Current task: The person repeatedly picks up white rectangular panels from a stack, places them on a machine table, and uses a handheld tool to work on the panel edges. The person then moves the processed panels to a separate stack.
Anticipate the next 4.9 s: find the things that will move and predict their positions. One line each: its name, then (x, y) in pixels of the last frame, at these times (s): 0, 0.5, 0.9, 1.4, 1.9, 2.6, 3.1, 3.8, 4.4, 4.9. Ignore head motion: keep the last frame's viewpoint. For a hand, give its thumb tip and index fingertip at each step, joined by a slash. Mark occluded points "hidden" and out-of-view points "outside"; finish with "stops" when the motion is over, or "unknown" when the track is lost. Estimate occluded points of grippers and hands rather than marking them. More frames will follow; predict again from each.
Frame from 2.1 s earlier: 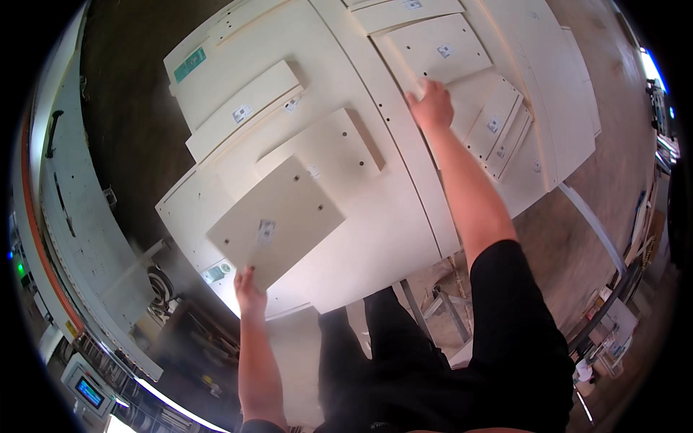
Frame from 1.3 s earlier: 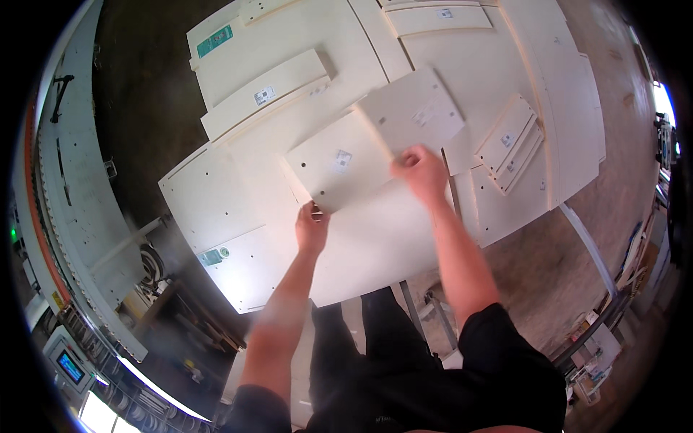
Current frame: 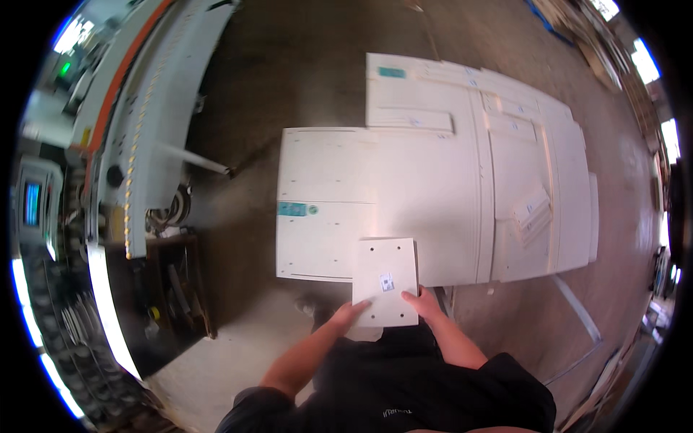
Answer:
white rectangular panel with four holes: (384, 281) (215, 317) (145, 311) (105, 282) (94, 267) (94, 267) (90, 268) (82, 257) (84, 218) (90, 199)
white rectangular panel with four holes: (326, 221) (191, 267) hidden hidden hidden hidden (96, 266) stops
air blow gun with long nozzle: hidden hidden hidden hidden hidden (59, 239) (82, 323) (109, 335) (106, 307) (103, 292)
left hand: (367, 301)/(371, 302) (213, 352)/(220, 333) (152, 337)/(156, 326) (109, 295)/(113, 291) (83, 265)/(88, 267) (60, 237)/(62, 237) (84, 324)/(81, 324) (108, 335)/(111, 335) (106, 308)/(106, 310) (103, 293)/(103, 292)
right hand: (403, 294)/(406, 287) (227, 320)/(231, 300) (182, 284)/(188, 277) (139, 249)/(144, 245) (133, 253)/(137, 247) (113, 269)/(119, 261) (111, 268)/(119, 270) (103, 245)/(109, 244) (108, 214)/(115, 210) (113, 193)/(121, 188)

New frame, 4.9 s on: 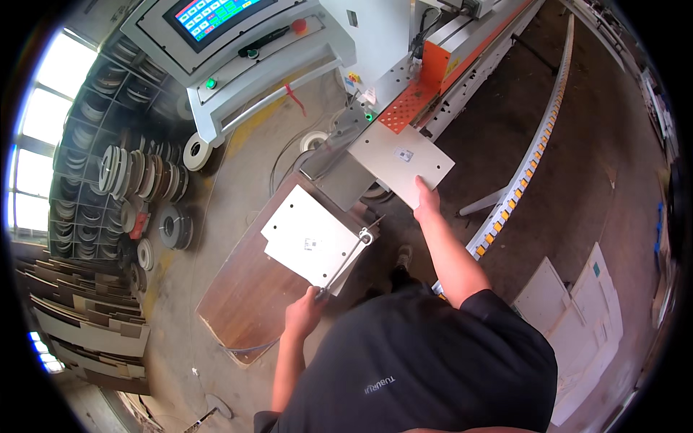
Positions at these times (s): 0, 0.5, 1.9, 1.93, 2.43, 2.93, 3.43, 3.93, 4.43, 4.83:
white rectangular panel with four holes: (402, 160) (444, 124) (517, 34) stops
white rectangular panel with four holes: (312, 238) (312, 238) (326, 234) (326, 233) (354, 221) (404, 158) (446, 118) (419, 141) stops
white rectangular panel with four holes: (298, 267) (298, 267) (298, 267) (298, 267) (298, 267) (298, 267) (298, 267) (298, 267) (309, 260) (326, 277)
air blow gun with long nozzle: (322, 294) (328, 293) (264, 332) (259, 330) (284, 315) (321, 297) (326, 297) (241, 327) (263, 346) (303, 350)
left hand: (327, 301)/(318, 292) (331, 300)/(327, 290) (278, 338)/(270, 332) (274, 334)/(267, 329) (295, 317)/(291, 317) (329, 306)/(320, 298) (334, 304)/(322, 299) (251, 331)/(241, 323) (271, 354)/(262, 346) (310, 356)/(306, 352)
right hand: (419, 176)/(423, 174) (451, 137)/(452, 139) (378, 232)/(378, 227) (378, 232)/(379, 227) (409, 226)/(408, 218) (421, 176)/(424, 174) (455, 137)/(457, 138) (383, 225)/(387, 243) (354, 262)/(355, 261) (373, 269)/(368, 263)

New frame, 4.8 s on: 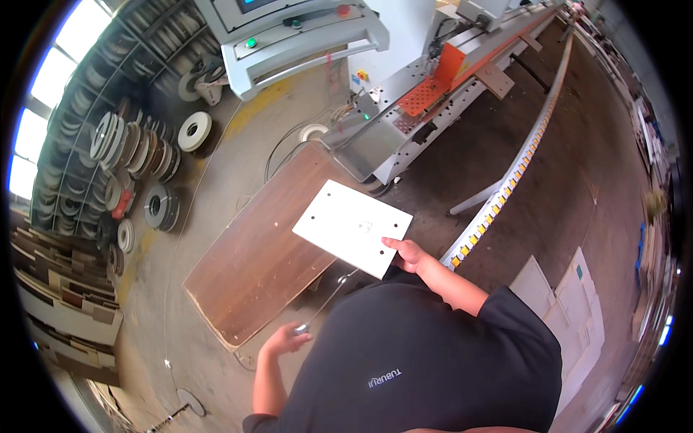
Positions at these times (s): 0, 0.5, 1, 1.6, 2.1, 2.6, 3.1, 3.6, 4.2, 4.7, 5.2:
white rectangular panel with four holes: (353, 227) (397, 179) (416, 141) (453, 118) (486, 110) (521, 103) stops
air blow gun with long nozzle: (301, 329) (208, 284) (373, 217) (373, 260) (399, 280) (438, 338) (495, 390) (528, 402) (482, 372) (370, 175) (330, 79)
left hand: (308, 335)/(304, 332) (209, 288)/(210, 277) (360, 240)/(350, 231) (365, 278)/(358, 276) (369, 283)/(359, 274) (407, 317)/(400, 307) (462, 358)/(462, 349) (499, 370)/(502, 358) (442, 347)/(443, 335) (345, 183)/(349, 177) (323, 80)/(316, 80)
right hand: (384, 238)/(377, 235) (414, 200)/(411, 198) (432, 153)/(433, 154) (464, 124)/(462, 126) (515, 247)/(508, 242) (395, 387)/(392, 388) (425, 384)/(420, 384) (441, 386)/(436, 386) (497, 358)/(491, 357) (483, 308)/(476, 314) (469, 353)/(465, 355)

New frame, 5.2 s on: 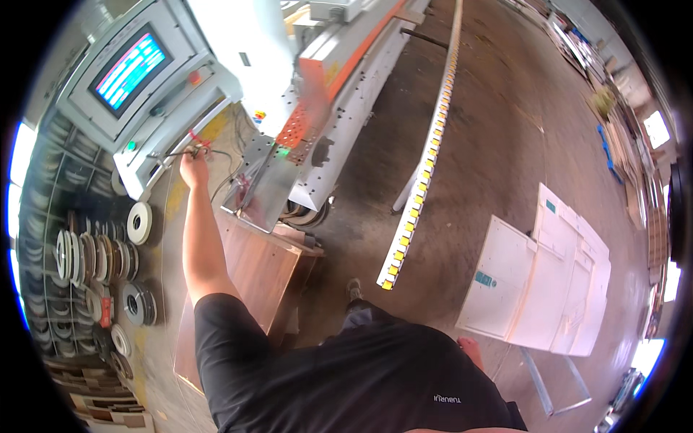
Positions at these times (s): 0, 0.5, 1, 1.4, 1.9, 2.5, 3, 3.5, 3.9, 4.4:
air blow gun with long nozzle: (195, 153) (215, 172) hidden hidden hidden hidden hidden hidden hidden hidden
short narrow white board: (576, 310) (576, 310) (576, 310) (576, 310) (576, 310) (577, 303) (574, 313) (558, 300) (545, 303) (545, 303)
bunch of short narrow white boards: hidden hidden (573, 315) (573, 315) (573, 315) (573, 315) (577, 316) (560, 303) (550, 304) (550, 304)
left hand: (199, 150)/(194, 152) (346, 209)/(343, 200) (464, 363)/(466, 356) (469, 343)/(466, 338) (509, 319)/(505, 317) (533, 303)/(533, 287) (533, 304)/(533, 288) (533, 305)/(533, 289) (533, 305)/(532, 291) (536, 245)/(541, 232)
right hand: (458, 338)/(456, 340) (443, 357)/(439, 359) (455, 390)/(451, 390) (479, 387)/(475, 386) (528, 367)/(525, 368) (568, 302)/(574, 309) (566, 313)/(570, 319) (552, 310)/(559, 307) (557, 298)/(557, 301) (566, 286)/(561, 292)

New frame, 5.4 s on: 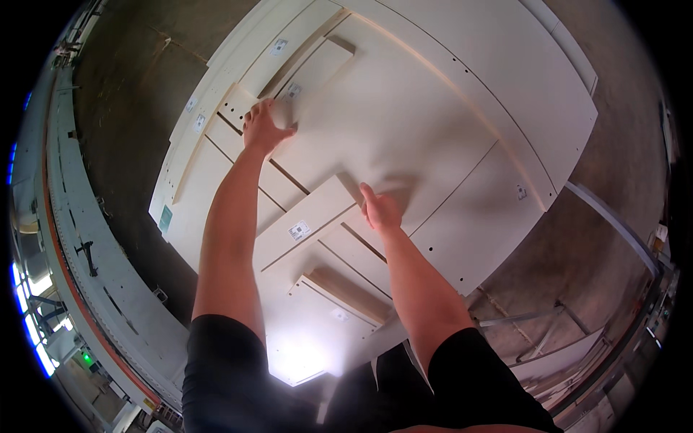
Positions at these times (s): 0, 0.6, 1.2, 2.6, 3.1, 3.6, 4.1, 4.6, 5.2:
short narrow white board: (336, 305) (336, 305) (336, 305) (332, 301) (338, 368) (317, 429) outside outside outside
bunch of short narrow white boards: (346, 293) (346, 293) (346, 293) (338, 297) (332, 376) outside outside outside outside
long narrow white board: (304, 224) (304, 223) (302, 225) (276, 365) (273, 412) outside outside outside outside
long narrow white board: (306, 81) (292, 45) (280, 67) (268, 359) (267, 402) outside outside outside outside
left hand: (290, 132)/(269, 99) (279, 87)/(258, 55) (275, 113)/(256, 78) (300, 384)/(281, 366) (293, 424)/(300, 408) outside outside outside outside
right hand: (363, 186)/(367, 214) (358, 192)/(364, 219) (362, 187)/(368, 215) (348, 330)/(357, 310) (346, 391)/(363, 372) outside/(336, 426) outside outside outside

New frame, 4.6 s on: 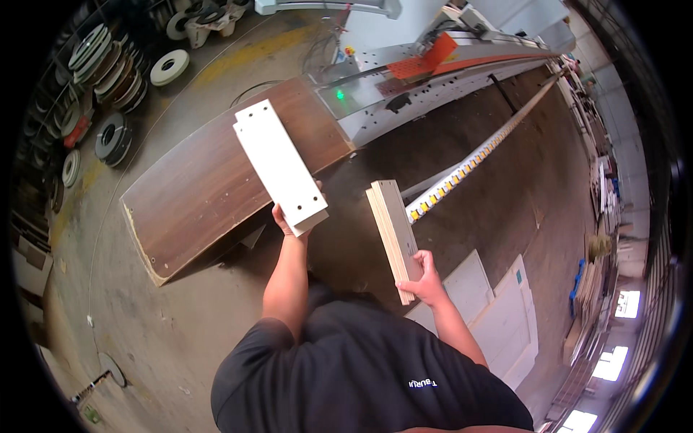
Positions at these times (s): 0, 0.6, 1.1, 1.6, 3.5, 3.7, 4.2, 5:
air blow gun with long nozzle: hidden (332, 26) (332, 26) (323, 33) (320, 191) (342, 180) (396, 176) (396, 181)
short narrow white board: (396, 238) (317, 124) (306, 124) (314, 137) (411, 122) (411, 112) (405, 105) (454, 91)
bunch of short narrow white boards: (386, 245) (332, 112) (324, 110) (329, 122) stops
long narrow white board: (280, 162) (279, 143) (291, 126) (299, 127) stops
long narrow white board: (260, 173) (268, 170) (267, 145) hidden (271, 147) stops
left hand: (276, 207)/(299, 182) (290, 192)/(272, 189) (283, 140)/(271, 134) (328, 42)/(319, 40) (317, 202)/(313, 206) (337, 204)/(329, 198) (389, 198)/(385, 197) (388, 200)/(379, 197)
right hand: (398, 283)/(415, 258) (332, 161)/(342, 136) (323, 156)/(332, 135) (354, 168)/(365, 156) (437, 139)/(427, 139) (429, 128)/(422, 129) (420, 119)/(414, 122) (428, 110)/(420, 116)

